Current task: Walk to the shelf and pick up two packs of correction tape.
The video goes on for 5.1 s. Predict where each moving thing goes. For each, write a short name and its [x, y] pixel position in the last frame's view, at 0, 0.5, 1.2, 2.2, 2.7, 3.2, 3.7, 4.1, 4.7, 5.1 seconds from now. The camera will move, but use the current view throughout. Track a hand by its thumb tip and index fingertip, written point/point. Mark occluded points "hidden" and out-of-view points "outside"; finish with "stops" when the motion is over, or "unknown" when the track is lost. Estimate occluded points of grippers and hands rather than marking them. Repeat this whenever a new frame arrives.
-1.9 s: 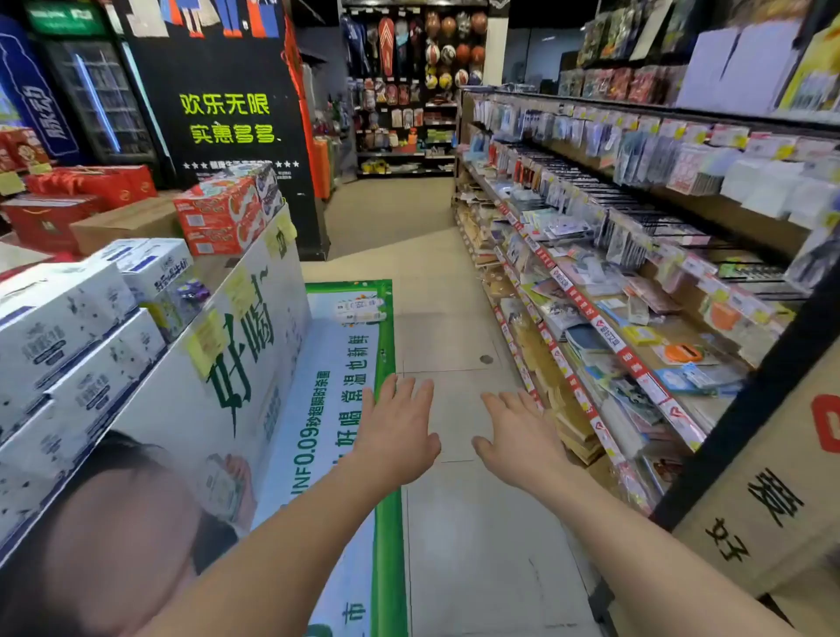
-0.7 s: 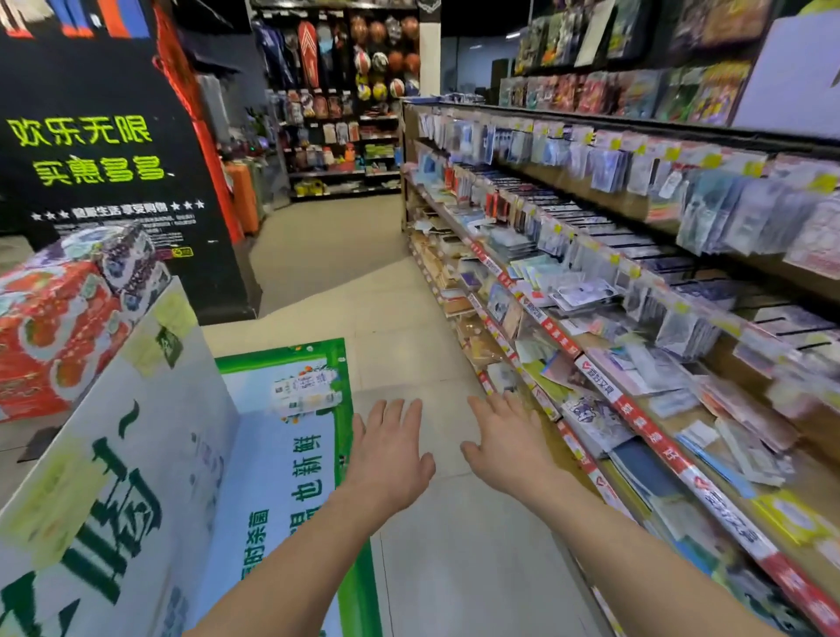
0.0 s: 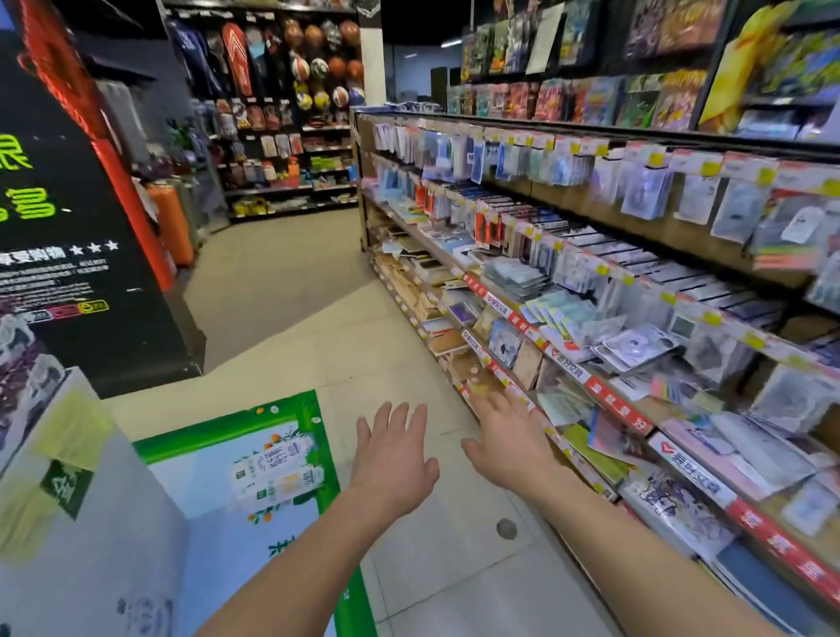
white correction tape pack with navy header: hidden hidden hidden hidden [506, 245] [506, 245] [513, 258] [512, 259] [505, 260] [499, 263]
left hand: [434, 450]/[420, 396] [398, 323]/[388, 294] [397, 268]/[398, 250] [452, 241]/[458, 231] [478, 250]/[490, 242] [487, 256]/[494, 254] [498, 263]/[498, 263] [494, 260]/[492, 259] [484, 260]/[488, 262] [476, 262]/[479, 263]
right hand: [464, 437]/[472, 393] [424, 322]/[430, 300] [418, 273]/[429, 261] [463, 246]/[477, 241] [493, 258]/[509, 254] [508, 265]/[523, 266] [515, 267]/[531, 288] [515, 272]/[524, 286] [505, 273]/[519, 287] [508, 276]/[510, 285]

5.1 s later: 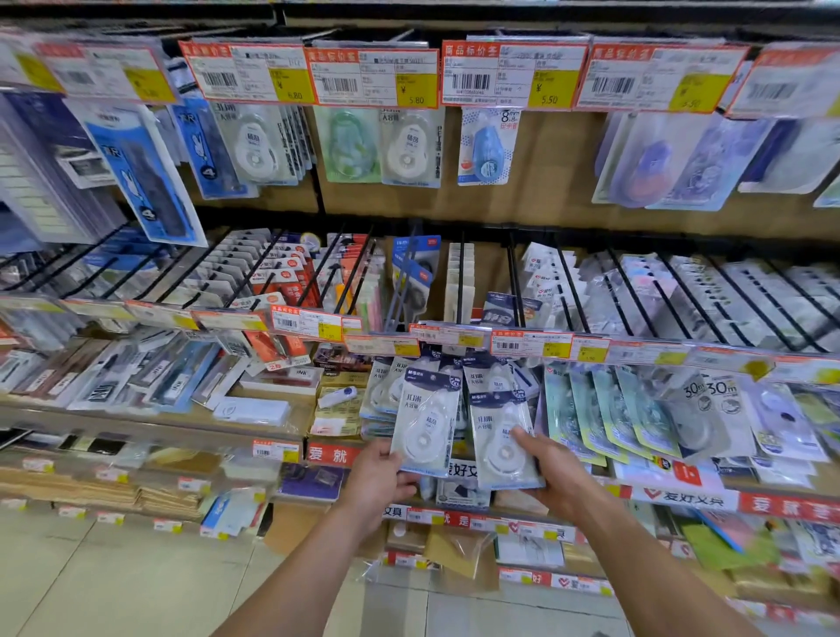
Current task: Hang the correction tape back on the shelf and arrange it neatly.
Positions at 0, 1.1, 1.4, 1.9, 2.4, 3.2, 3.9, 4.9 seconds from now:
white correction tape pack with navy header: [504, 440] [406, 455] [308, 381] [246, 288] [196, 176] [159, 163] [166, 170] [219, 153]
white correction tape pack with navy header: [427, 420] [316, 458] [275, 415] [226, 355] [208, 347] [204, 341] [214, 335] [223, 325]
left hand: [400, 452]/[408, 449] [279, 503]/[285, 497] [233, 456]/[246, 452] [188, 408]/[203, 400] [175, 403]/[194, 396] [177, 399]/[191, 388] [186, 387]/[199, 376] [197, 374]/[206, 365]
right hand: [507, 435]/[505, 440] [419, 404]/[427, 386] [345, 302]/[351, 313] [276, 222]/[273, 222] [195, 116]/[202, 108] [145, 95]/[155, 91] [132, 71]/[167, 93] [211, 84]/[223, 91]

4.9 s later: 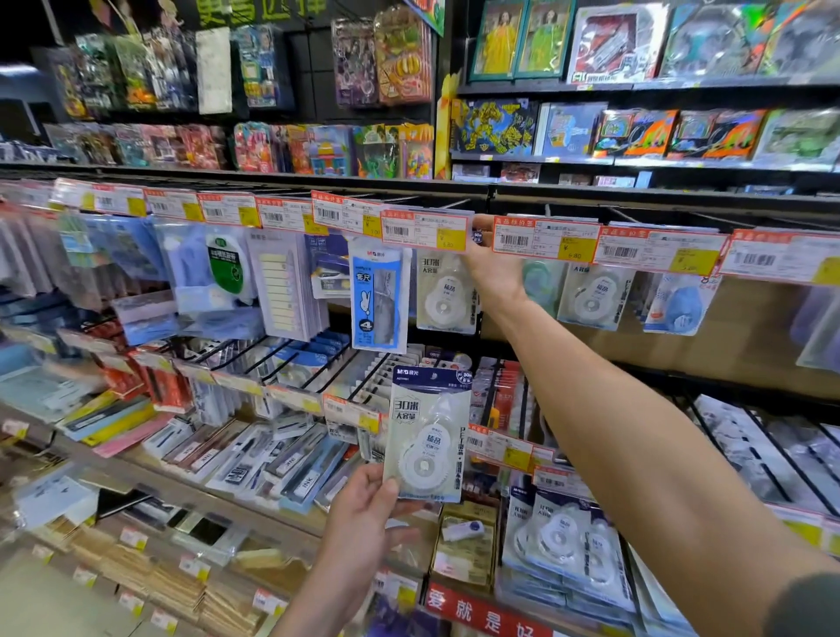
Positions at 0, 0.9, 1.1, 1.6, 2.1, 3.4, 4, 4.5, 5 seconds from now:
white correction tape pack with navy header: [428, 433] [438, 391] [441, 375] [440, 364] hidden hidden [450, 276] stops
left hand: [396, 480]/[403, 472] [405, 438]/[413, 427] [406, 421]/[413, 411] [408, 413]/[410, 399] unknown
right hand: [452, 236]/[458, 241] [468, 243]/[481, 258] [480, 258]/[485, 261] [444, 313]/[450, 318] unknown

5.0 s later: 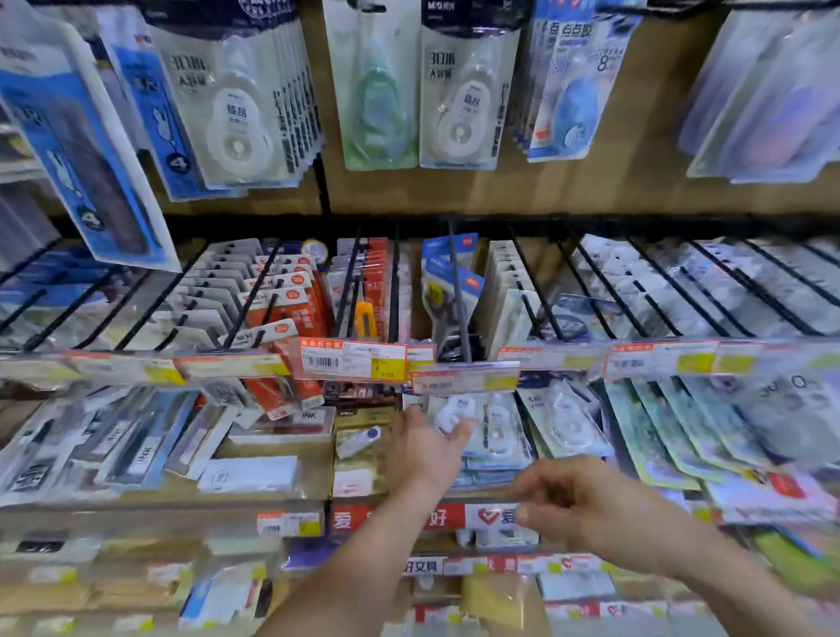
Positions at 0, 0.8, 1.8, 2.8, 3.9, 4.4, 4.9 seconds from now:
white correction tape pack with navy header: [566, 418] [552, 410] [544, 459] [440, 433] [256, 199] [164, 107] [157, 126]
white correction tape pack with navy header: [455, 415] [455, 415] [462, 444] [281, 417] [153, 380] [129, 403] [156, 381]
left hand: [469, 413]/[420, 414] [471, 429]/[421, 413] [486, 495]/[434, 437] [346, 493]/[240, 420] [240, 436]/[82, 380] [225, 441]/[33, 402] [236, 419]/[83, 385]
right hand: [511, 514]/[513, 512] [533, 430]/[578, 404] [503, 491]/[585, 446] [427, 412]/[445, 371] [223, 83]/[231, 96] outside outside

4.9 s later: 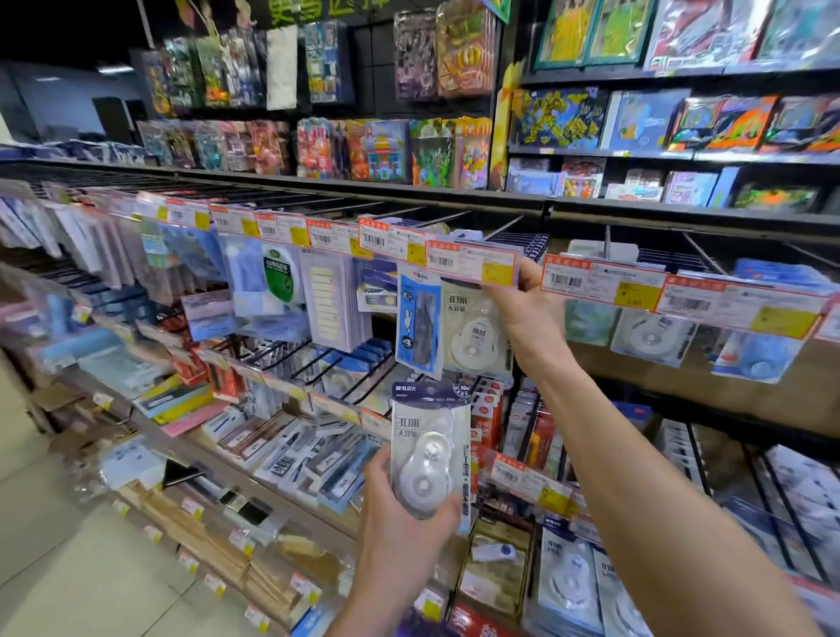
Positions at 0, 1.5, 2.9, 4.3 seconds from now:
white correction tape pack with navy header: [475, 327] [493, 310] hidden hidden
white correction tape pack with navy header: [430, 453] [457, 437] [469, 327] [490, 310]
left hand: [462, 493]/[396, 440] [483, 489]/[432, 435] [505, 515]/[482, 444] [507, 511]/[488, 440]
right hand: [473, 274]/[481, 271] [513, 331]/[518, 330] [466, 269]/[478, 262] [507, 266]/[525, 299]

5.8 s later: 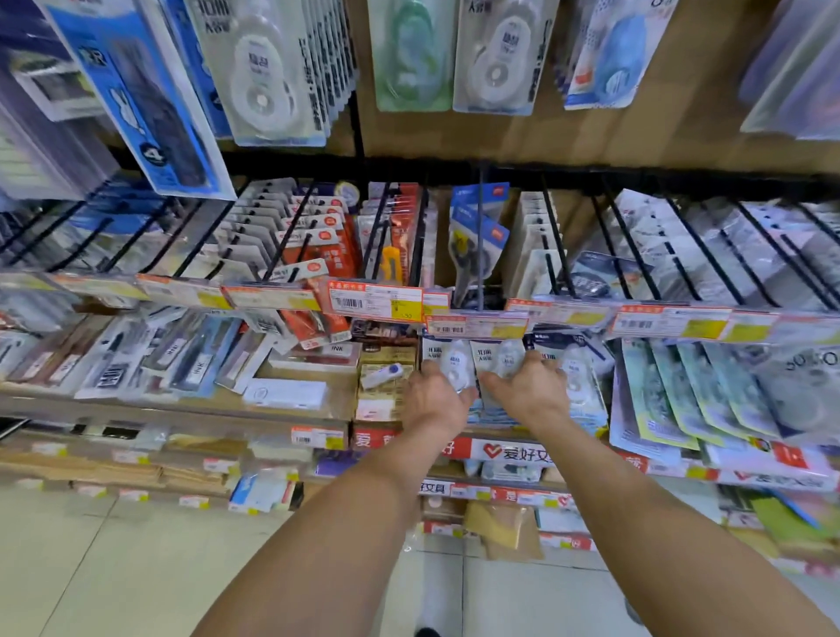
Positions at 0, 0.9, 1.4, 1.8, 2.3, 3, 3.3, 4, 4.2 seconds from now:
white correction tape pack with navy header: [500, 368] [502, 416] [479, 437] [427, 437] [389, 318] [311, 148] [248, 82] [198, 71] [199, 64]
white correction tape pack with navy header: [449, 368] [423, 415] [389, 447] [310, 438] [255, 352] [233, 310] [227, 302] stops
left hand: [473, 390]/[433, 372] [444, 454]/[422, 433] [416, 500]/[383, 455] [342, 494]/[287, 431] [306, 414]/[212, 345] [295, 372]/[180, 300] [290, 366]/[173, 293] [284, 359]/[174, 294] [286, 362]/[179, 298]
right hand: [483, 370]/[528, 363] [481, 431]/[531, 408] [462, 419]/[499, 420] [410, 402]/[431, 408] [374, 242]/[404, 290] [287, 37]/[290, 48] outside outside outside

